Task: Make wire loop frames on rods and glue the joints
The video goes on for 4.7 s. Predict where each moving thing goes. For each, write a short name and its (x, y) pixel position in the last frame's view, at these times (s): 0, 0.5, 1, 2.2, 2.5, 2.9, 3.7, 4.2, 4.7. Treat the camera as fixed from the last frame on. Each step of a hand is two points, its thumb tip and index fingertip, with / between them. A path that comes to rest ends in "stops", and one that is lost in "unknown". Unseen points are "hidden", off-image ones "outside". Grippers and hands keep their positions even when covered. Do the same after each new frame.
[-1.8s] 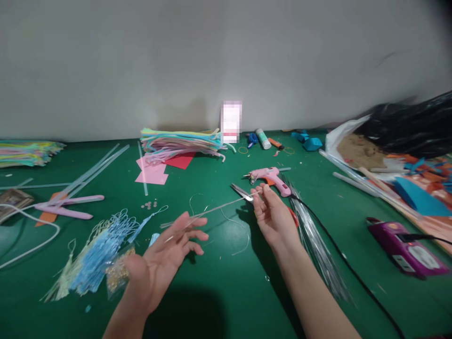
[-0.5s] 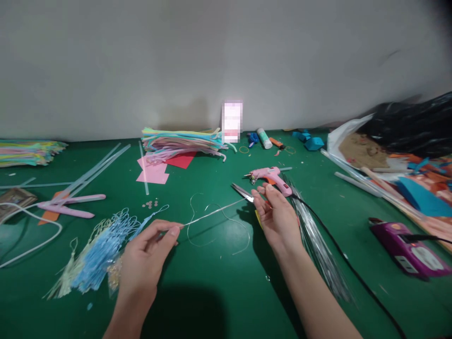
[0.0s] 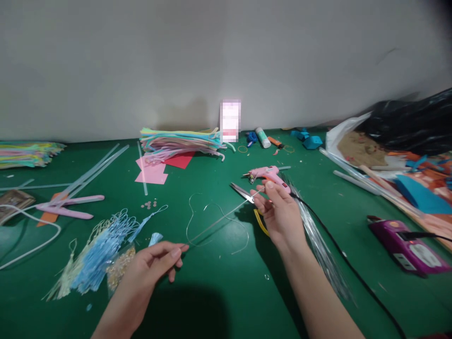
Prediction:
thin straight metal rods: (208, 231) (215, 268) (220, 268) (197, 221) (200, 233) (198, 233) (196, 230) (191, 231) (189, 230)
left hand: (183, 248)/(185, 257) (216, 239)/(221, 240) (234, 240)/(230, 243) (197, 206)/(195, 208) (199, 210)/(197, 212) (197, 212)/(195, 213) (199, 210)/(197, 212) (195, 210)/(193, 211) (192, 211)/(189, 212)
right hand: (266, 182)/(264, 183) (238, 198)/(236, 200) (232, 199)/(228, 202) (201, 255)/(205, 252) (202, 263)/(199, 270) (205, 266)/(202, 268) (193, 260)/(198, 244) (199, 271)/(194, 265) (196, 282)/(198, 276)

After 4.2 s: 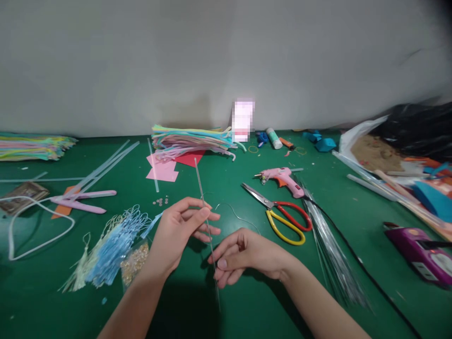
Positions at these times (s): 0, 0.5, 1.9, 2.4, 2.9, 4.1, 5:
thin straight metal rods: (208, 229) (207, 228) (208, 197) (204, 196) (205, 201) (211, 200) (210, 209)
left hand: (213, 208)/(210, 209) (211, 209)/(207, 210) (205, 178)/(201, 183) (203, 180)/(199, 188) (205, 185)/(198, 188) (218, 189)/(210, 196) (213, 188)/(205, 194)
right hand: (218, 270)/(209, 263) (215, 280)/(215, 275) (228, 224)/(224, 229) (227, 226)/(224, 233) (228, 243)/(227, 242) (221, 245)/(214, 239) (221, 269)/(215, 274)

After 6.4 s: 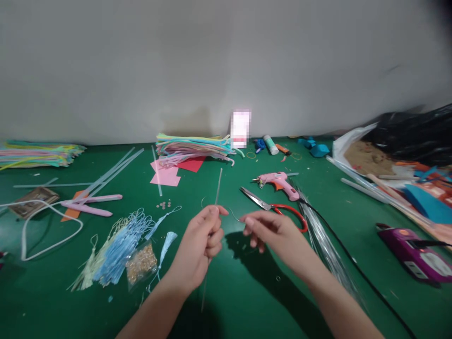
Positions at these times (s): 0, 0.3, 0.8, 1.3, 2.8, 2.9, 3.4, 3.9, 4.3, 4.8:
thin straight metal rods: (210, 235) (222, 267) (214, 263) (202, 249) (232, 237) (232, 237) (232, 237) (232, 237) (232, 237) (237, 239)
curved thin wire piece: (202, 202) (202, 202) (202, 202) (202, 202) hidden hidden (204, 194) (208, 215) (214, 213) (216, 211)
left hand: (221, 207)/(225, 216) (237, 239)/(239, 257) (230, 226)/(229, 245) (215, 219)/(215, 234) (215, 210)/(212, 189) (210, 208)/(209, 183) (215, 252)/(216, 200) (217, 257)/(217, 203) (222, 256)/(220, 203) (225, 252)/(222, 201)
right hand: (243, 223)/(238, 228) (244, 204)/(241, 206) (229, 213)/(227, 216) (225, 206)/(224, 209) (238, 202)/(236, 204) (237, 201)/(236, 204) (233, 200)/(230, 202) (247, 247)/(241, 210) (246, 260)/(247, 220) (241, 255)/(246, 220)

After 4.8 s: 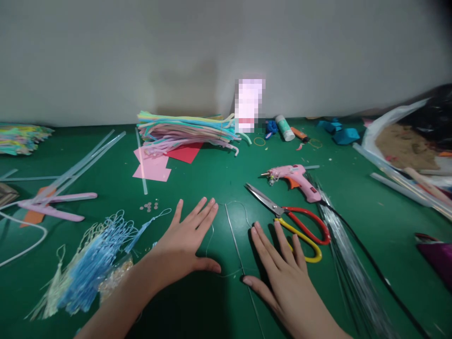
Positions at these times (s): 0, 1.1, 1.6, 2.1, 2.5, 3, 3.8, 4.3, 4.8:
left hand: (224, 271)/(221, 205) (228, 278)/(227, 234) (242, 320)/(245, 293) (232, 303)/(236, 272) (230, 260)/(230, 226) (226, 273)/(227, 214) unknown
right hand: (244, 273)/(251, 231) (265, 280)/(253, 274) (262, 300)/(251, 289) (263, 293)/(254, 280) (256, 273)/(247, 256) (242, 248)/(235, 231) (255, 265)/(245, 218) (254, 265)/(244, 217) (258, 260)/(249, 215)

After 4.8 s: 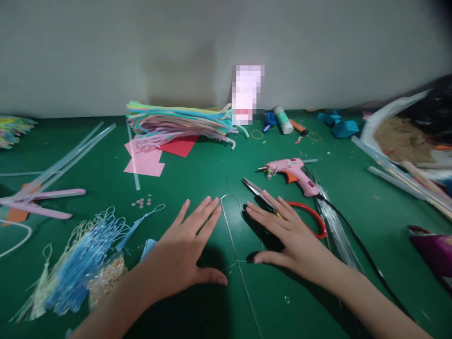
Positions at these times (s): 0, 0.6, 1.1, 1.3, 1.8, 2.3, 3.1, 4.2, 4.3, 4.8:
curved thin wire piece: (209, 228) (205, 214) (209, 211) (210, 212) (209, 220) (207, 217) (207, 225) (206, 211) stops
pink hot glue gun: (292, 169) (292, 169) (292, 169) (292, 169) (292, 169) (292, 169) (292, 169) (289, 168) (290, 168) (303, 154)
left hand: (229, 284)/(225, 210) (230, 249)/(235, 217) (234, 253)/(233, 216) (233, 254)/(233, 217) (233, 251)/(234, 217) (232, 252)/(235, 217) (221, 226)/(222, 199) (235, 251)/(231, 214) (240, 266)/(235, 223) (233, 270)/(236, 235)
right hand: (254, 255)/(245, 210) (257, 259)/(241, 257) (255, 260)/(239, 253) (247, 226)/(236, 212) (235, 205)/(226, 195) (231, 194)/(230, 197) (234, 193)/(228, 196) (283, 181)/(307, 174) (281, 181)/(304, 173) (290, 172)/(308, 163)

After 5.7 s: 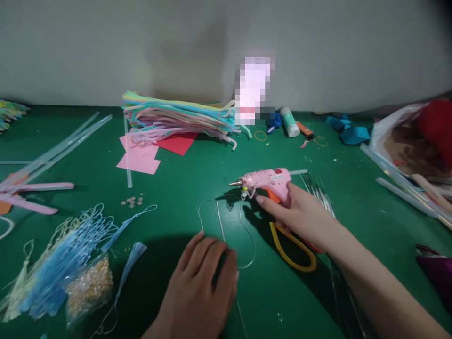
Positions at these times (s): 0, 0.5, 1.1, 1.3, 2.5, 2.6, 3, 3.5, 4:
thin straight metal rods: (228, 264) (230, 269) (230, 270) (233, 271) (237, 288) (237, 288) (236, 284) (235, 280) (235, 280)
curved thin wire piece: (242, 222) (241, 223) (244, 226) (247, 226) (259, 235) (257, 234) (252, 232) (252, 230) (250, 227)
pink hot glue gun: (269, 181) (255, 180) (255, 180) (259, 179) (266, 197) (262, 196) (256, 195) (267, 191) (239, 173)
left hand: (235, 267)/(239, 251) (216, 270)/(224, 263) (234, 276)/(239, 274) (237, 283)/(243, 278) (231, 303)/(236, 282) (228, 314)/(232, 284) (249, 321)/(240, 277) stops
right hand: (256, 198)/(274, 200) (240, 197)/(252, 198) (240, 197)/(255, 199) (246, 196)/(263, 198) (251, 224)/(268, 213) (251, 224)/(266, 213) (246, 222)/(259, 211) (251, 214)/(265, 203) (236, 198)/(245, 181)

